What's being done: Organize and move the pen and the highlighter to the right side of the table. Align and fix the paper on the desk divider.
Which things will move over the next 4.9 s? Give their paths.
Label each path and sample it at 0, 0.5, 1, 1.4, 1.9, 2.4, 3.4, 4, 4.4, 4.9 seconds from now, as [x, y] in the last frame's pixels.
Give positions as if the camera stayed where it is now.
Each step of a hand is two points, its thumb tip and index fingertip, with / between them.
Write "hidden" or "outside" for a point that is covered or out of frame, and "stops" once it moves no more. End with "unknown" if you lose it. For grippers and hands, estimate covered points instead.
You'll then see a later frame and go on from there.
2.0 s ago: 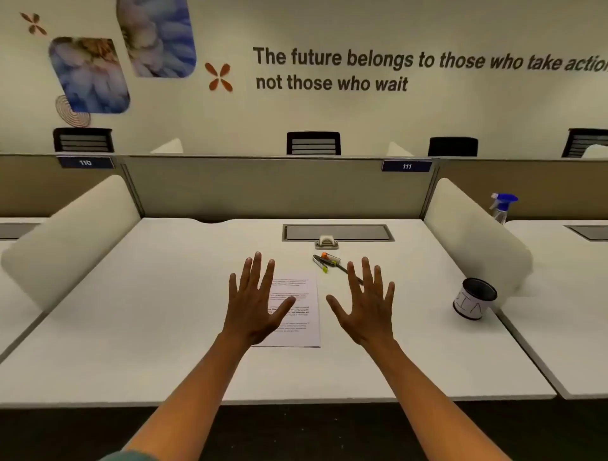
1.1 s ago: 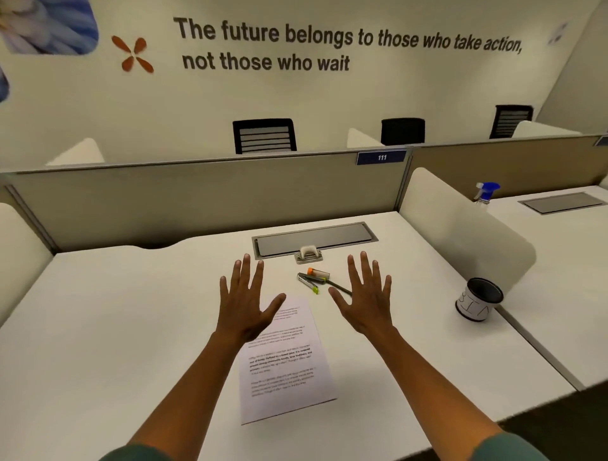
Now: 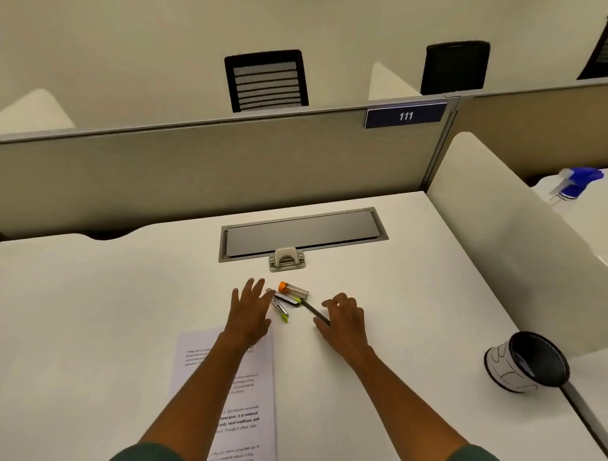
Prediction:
black pen: [315, 312] [317, 309] [321, 285] [296, 283] [341, 272] [432, 268] [453, 272] [448, 279] [445, 283] [445, 283]
clear tube with orange cap: [294, 290] [294, 290] [294, 290] [287, 287] [331, 273] [420, 266] [444, 267] stops
silver highlighters with green tips: [281, 305] [281, 305] [290, 307] [285, 306] [314, 284] [387, 276] [429, 265] [427, 273] stops
left hand: [270, 315]/[271, 285] [271, 305]/[281, 284] [284, 310]/[292, 292] [281, 311]/[286, 292] [323, 290]/[312, 281] [399, 275]/[384, 285] [443, 267]/[422, 269] [404, 264]/[383, 239] [356, 289]/[334, 252] [262, 332]/[239, 293]
right hand: [315, 316]/[323, 303] [321, 310]/[325, 311] [327, 287]/[323, 278] [295, 288]/[295, 281] [338, 276]/[342, 270] [429, 274]/[428, 275] [450, 272]/[451, 270] [422, 262]/[448, 245] [373, 272]/[397, 245] [274, 309]/[304, 273]

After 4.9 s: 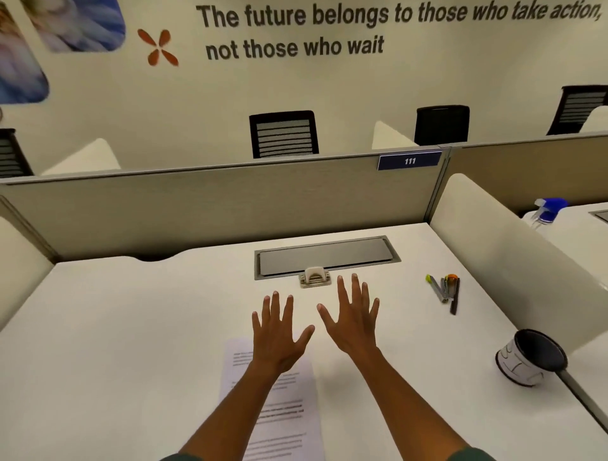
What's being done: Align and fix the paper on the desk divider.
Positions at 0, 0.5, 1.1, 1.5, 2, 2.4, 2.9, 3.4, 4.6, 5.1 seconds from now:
printed white paper sheets: [274, 404] [274, 404] [274, 404] [274, 404] [271, 403] [273, 402] [274, 401] [278, 383] [306, 354] [328, 349]
left hand: [311, 325]/[288, 294] [249, 404]/[231, 367] [236, 449]/[220, 404] [233, 458]/[223, 410] [234, 459]/[224, 411] [235, 459]/[224, 411] [235, 459]/[224, 412] [215, 397]/[199, 381] [259, 387]/[259, 364] [282, 373]/[280, 356]
right hand: [320, 306]/[342, 278] [291, 369]/[321, 344] [295, 403]/[319, 374] [296, 408]/[317, 376] [293, 410]/[313, 387] [288, 409]/[315, 381] [303, 391]/[304, 394] [306, 394]/[308, 390] [322, 390]/[330, 376] [383, 366]/[395, 347]

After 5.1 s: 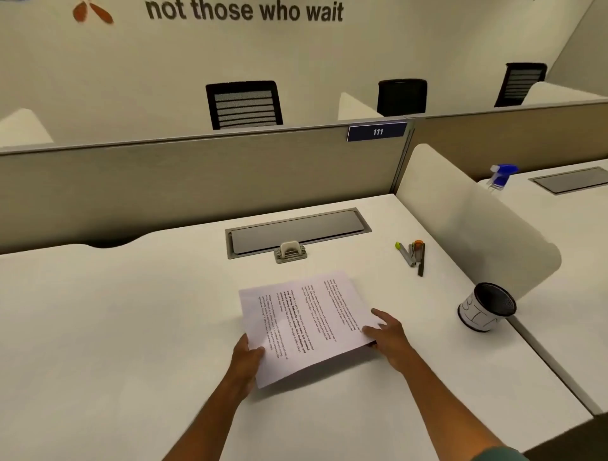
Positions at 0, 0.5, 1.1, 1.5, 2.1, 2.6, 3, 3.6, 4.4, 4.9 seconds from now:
printed white paper sheets: [308, 320] [318, 306] [316, 300] [315, 300] [315, 300] [315, 299] [315, 298] [314, 299] [312, 295] [309, 289]
left hand: [265, 347]/[261, 332] [280, 328]/[269, 321] [287, 355]/[270, 321] [282, 343]/[275, 331] [282, 346]/[271, 326] [282, 349]/[273, 329] [281, 345]/[274, 329] [287, 348]/[269, 328] [260, 312]/[248, 307] [257, 304]/[253, 297]
right hand: [361, 329]/[371, 311] [367, 315]/[372, 297] [358, 328]/[370, 295] [362, 330]/[366, 301] [361, 329]/[365, 300] [358, 328]/[364, 298] [360, 328]/[363, 305] [356, 327]/[364, 301] [364, 285]/[366, 289] [359, 283]/[358, 282]

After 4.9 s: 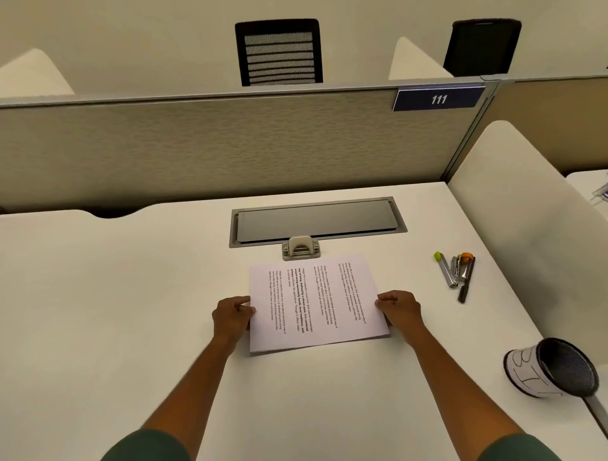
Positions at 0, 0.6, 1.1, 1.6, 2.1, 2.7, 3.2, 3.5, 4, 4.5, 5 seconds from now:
printed white paper sheets: [314, 300] [312, 298] [309, 297] [308, 293] stops
left hand: [252, 311]/[249, 300] [247, 309]/[244, 297] [244, 306]/[241, 295] [244, 298]/[242, 289] [244, 294]/[243, 285] [248, 294]/[242, 283] [250, 293]/[242, 281] [251, 294]/[242, 281] [251, 293]/[242, 281] [249, 288]/[241, 281] [244, 278]/[241, 273]
right hand: [378, 303]/[378, 300] [374, 305]/[375, 303] [370, 301]/[372, 299] [370, 295]/[369, 293] [368, 292]/[368, 288] [367, 287]/[369, 279] stops

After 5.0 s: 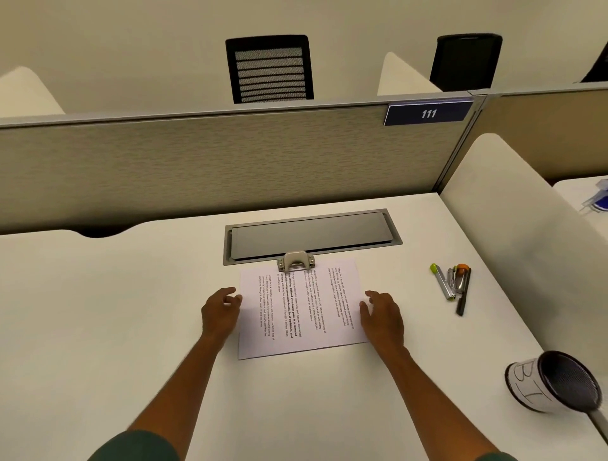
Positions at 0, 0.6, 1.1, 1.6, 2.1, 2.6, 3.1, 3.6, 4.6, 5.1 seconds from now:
left hand: [239, 298]/[235, 293] [277, 249]/[270, 244] [305, 232]/[294, 220] [316, 235]/[302, 220] [313, 237]/[300, 217] [311, 237]/[300, 216] [313, 237]/[301, 217] [317, 233]/[303, 211] [285, 279]/[267, 264] [287, 274]/[273, 266]
right hand: [363, 303]/[367, 294] [297, 335]/[312, 311] [275, 344]/[294, 314] [274, 342]/[292, 313] [275, 342]/[293, 314] [275, 342]/[294, 314] [275, 341]/[294, 314] [274, 342]/[293, 315] [307, 291]/[321, 272] [307, 271]/[317, 258]

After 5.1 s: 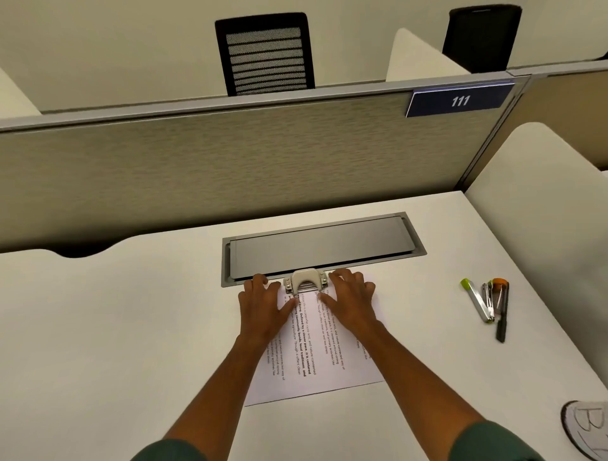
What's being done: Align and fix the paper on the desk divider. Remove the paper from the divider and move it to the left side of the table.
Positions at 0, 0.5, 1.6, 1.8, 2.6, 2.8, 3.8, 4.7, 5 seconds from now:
printed white paper sheets: [310, 338] [311, 339] [315, 418] [312, 441] outside outside [249, 443] outside [232, 449]
left hand: [296, 298]/[279, 286] [295, 295]/[281, 285] [279, 370]/[264, 372] [269, 400]/[254, 405] outside outside outside outside outside
right hand: [319, 292]/[330, 275] [320, 289]/[330, 278] [322, 369]/[327, 348] [320, 406]/[323, 381] outside outside outside outside outside

